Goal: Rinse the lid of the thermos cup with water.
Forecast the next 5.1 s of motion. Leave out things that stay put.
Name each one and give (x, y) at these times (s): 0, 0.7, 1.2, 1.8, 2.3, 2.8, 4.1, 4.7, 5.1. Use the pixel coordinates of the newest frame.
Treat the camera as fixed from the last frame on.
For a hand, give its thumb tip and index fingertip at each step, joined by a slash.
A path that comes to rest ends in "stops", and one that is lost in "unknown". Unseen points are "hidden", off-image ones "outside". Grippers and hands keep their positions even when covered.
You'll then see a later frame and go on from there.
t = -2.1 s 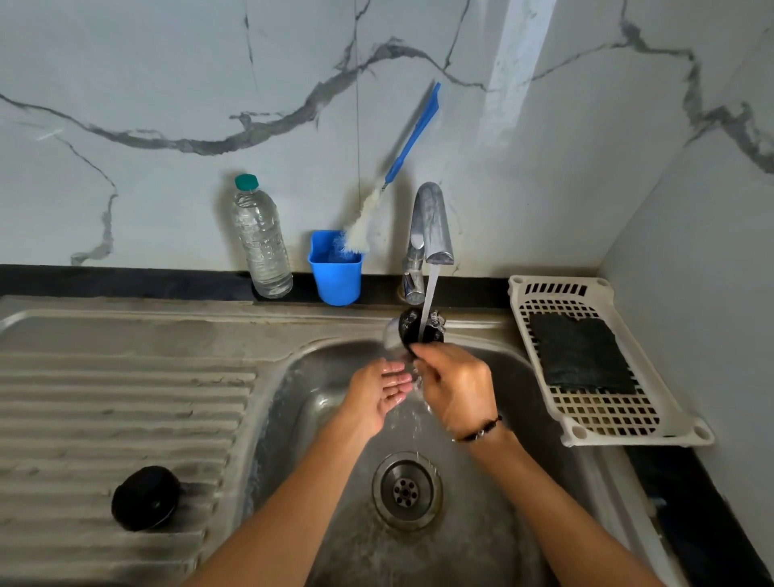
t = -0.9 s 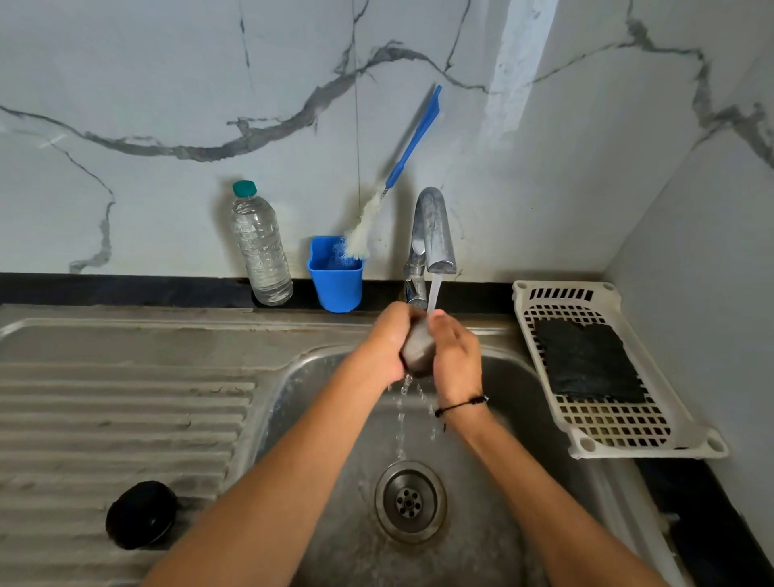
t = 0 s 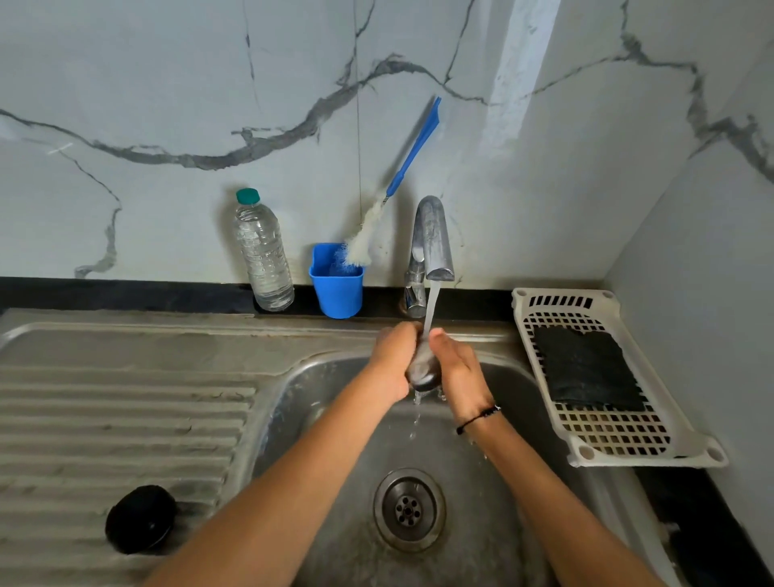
small steel thermos cap: (423, 363) (428, 361) (421, 359) (420, 359) (416, 370) (344, 424) (219, 401) stops
black thermos stopper lid: (140, 519) (140, 519) (140, 519) (140, 519) (140, 519) (140, 519) (140, 519) (132, 523) (262, 430)
left hand: (422, 332)/(437, 340) (429, 328)/(439, 339) (430, 339)/(429, 364) (383, 398)/(399, 399) (376, 389)/(398, 411) (344, 404)/(332, 400) (165, 505)/(169, 451) (151, 525)/(159, 480) (195, 500)/(198, 464)
right hand: (428, 316)/(403, 355) (449, 312)/(401, 349) (393, 373)/(406, 382) (424, 396)/(412, 379) (414, 394)/(403, 380) (350, 433)/(360, 384) (215, 435)/(228, 362) (147, 504)/(169, 501) (250, 448)/(263, 398)

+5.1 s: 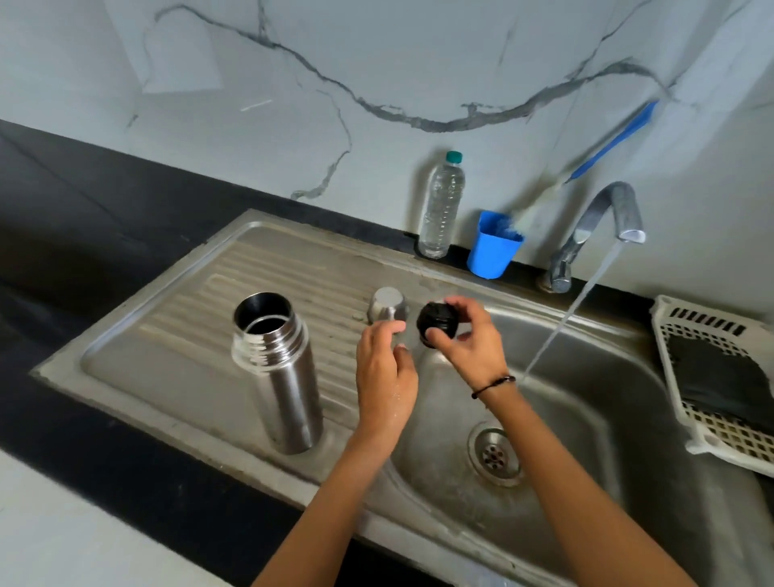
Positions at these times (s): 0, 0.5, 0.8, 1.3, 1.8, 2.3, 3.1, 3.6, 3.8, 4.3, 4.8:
black thermos stopper lid: (438, 323) (580, 346) (568, 330) (575, 304) (564, 316) (576, 313) (567, 318) (556, 314) (556, 316) (566, 308) (572, 301)
left hand: (396, 347)/(402, 325) (581, 322)/(591, 314) (583, 305)/(596, 312) (595, 294)/(594, 300) (568, 282)/(569, 305) (557, 305)/(570, 335) (549, 307)/(566, 318) (536, 300)/(557, 314) (537, 306)/(557, 316) (549, 290)/(566, 303) (569, 274)/(564, 285)
right hand: (426, 333)/(441, 302) (589, 338)/(573, 326) (585, 312)/(574, 316) (578, 304)/(564, 305) (592, 284)/(583, 301) (561, 302)/(573, 297) (590, 290)/(574, 310) (576, 309)/(569, 310) (578, 294)/(560, 305) (587, 286)/(581, 294) (581, 282)/(568, 301)

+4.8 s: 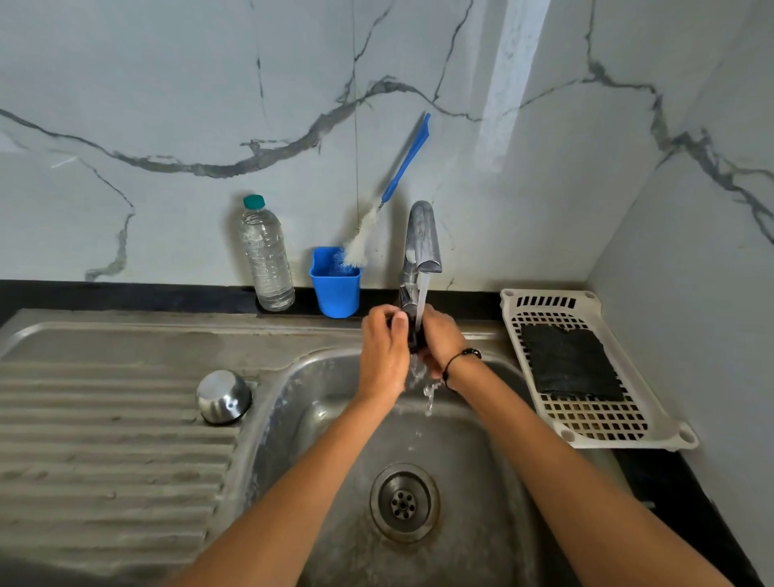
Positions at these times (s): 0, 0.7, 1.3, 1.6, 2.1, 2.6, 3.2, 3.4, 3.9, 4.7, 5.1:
black thermos stopper lid: (414, 333) (408, 338) (421, 335) (421, 342) (423, 342) (424, 358) (420, 364) (417, 351) (416, 377) (419, 356) (419, 368)
left hand: (400, 307)/(403, 316) (404, 311)/(399, 340) (405, 311)/(411, 338) (403, 314)/(418, 337) (406, 309)/(423, 338) (419, 373)/(416, 338) (383, 421)/(390, 392) (385, 420)/(392, 391) (381, 425)/(387, 398) (377, 415)/(380, 389) (372, 412)/(375, 388)
right hand: (420, 307)/(410, 333) (417, 317)/(412, 341) (428, 292)/(423, 336) (431, 308)/(425, 339) (437, 308)/(434, 325) (421, 352)/(422, 335) (426, 363)/(415, 335) (426, 360)/(414, 329) (427, 376)/(411, 347) (431, 373)/(420, 339) (429, 381)/(417, 349)

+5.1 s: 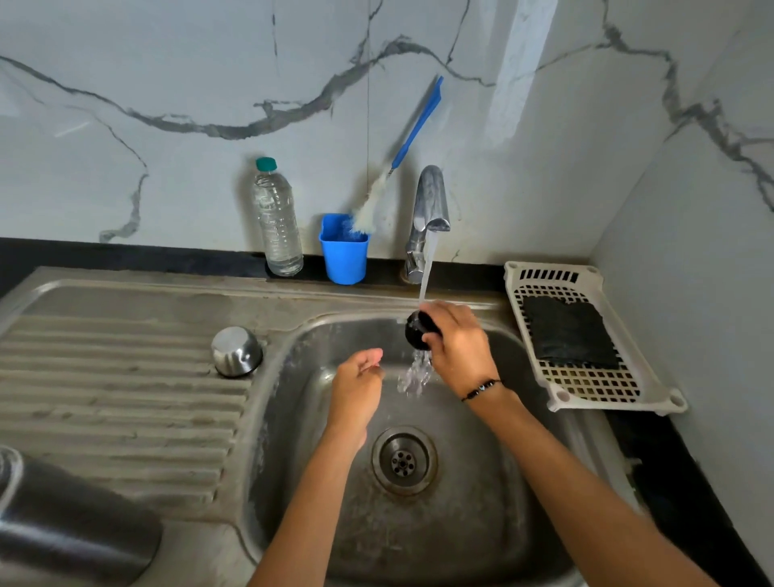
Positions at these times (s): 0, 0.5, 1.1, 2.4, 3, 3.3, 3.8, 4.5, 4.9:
black thermos stopper lid: (423, 329) (422, 323) (422, 327) (423, 313) (426, 334) (428, 322) (420, 350) (427, 310) (403, 356)
left hand: (377, 369)/(380, 348) (380, 368)/(382, 347) (380, 369)/(384, 352) (387, 361)/(393, 347) (384, 359)/(392, 346) (386, 364)/(393, 351) (389, 370)/(397, 357) (424, 307)/(414, 290) (404, 370)/(395, 337)
right hand: (433, 342)/(422, 311) (429, 336)/(422, 307) (426, 341)/(411, 334) (431, 323)/(427, 296) (435, 342)/(428, 318) (438, 337)/(432, 311) (430, 347)/(422, 327) (447, 296)/(422, 331) (418, 358)/(399, 337)

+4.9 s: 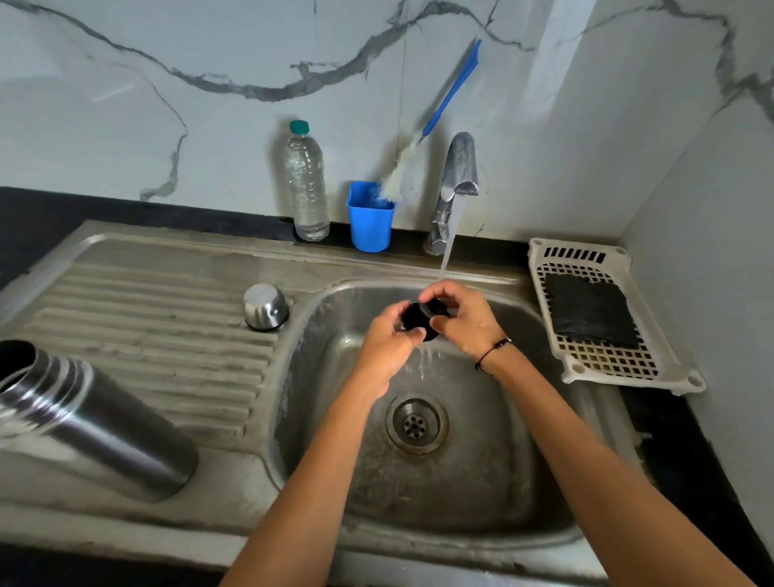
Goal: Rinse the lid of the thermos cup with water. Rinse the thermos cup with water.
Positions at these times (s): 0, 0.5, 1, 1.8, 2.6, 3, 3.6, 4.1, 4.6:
black thermos stopper lid: (423, 320) (387, 314) (319, 343) (243, 349) stops
stainless steel thermos body: (94, 421) (94, 421) (94, 421) (94, 421) (107, 409) (146, 391) (464, 324) (435, 337) (433, 344)
left hand: (423, 332)/(416, 302) (385, 326)/(379, 286) (302, 341)/(312, 307) (225, 374)/(232, 339) (30, 441)/outside (89, 398)/(20, 358) (504, 252)/(460, 242) (478, 258)/(471, 258) (482, 268)/(455, 253)
right hand: (437, 323)/(421, 300) (412, 331)/(387, 289) (302, 360)/(313, 320) (234, 358)/(225, 334) (117, 483)/(106, 367) (106, 472)/(142, 358) (429, 315)/(480, 285) (413, 313)/(448, 294) (409, 317)/(455, 310)

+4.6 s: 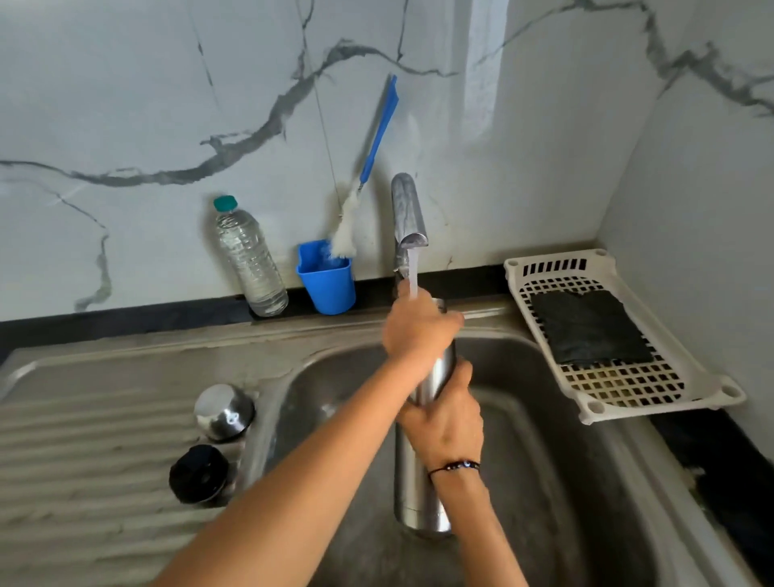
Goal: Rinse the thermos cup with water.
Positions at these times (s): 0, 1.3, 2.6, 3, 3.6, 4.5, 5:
stainless steel thermos body: (426, 409) (412, 415) (413, 392) (432, 371) (418, 376) (425, 385) (444, 382)
left hand: (458, 312)/(425, 300) (463, 291)/(459, 295) (451, 290)/(448, 283) (457, 278)/(424, 277) (429, 277)/(416, 282) (453, 295)/(428, 292) (461, 344)/(438, 304)
right hand: (387, 393)/(439, 368) (404, 410)/(393, 376) (392, 417)/(401, 363) (394, 379)/(451, 341) (378, 385)/(425, 340) (387, 391)/(437, 352) (464, 328)/(420, 335)

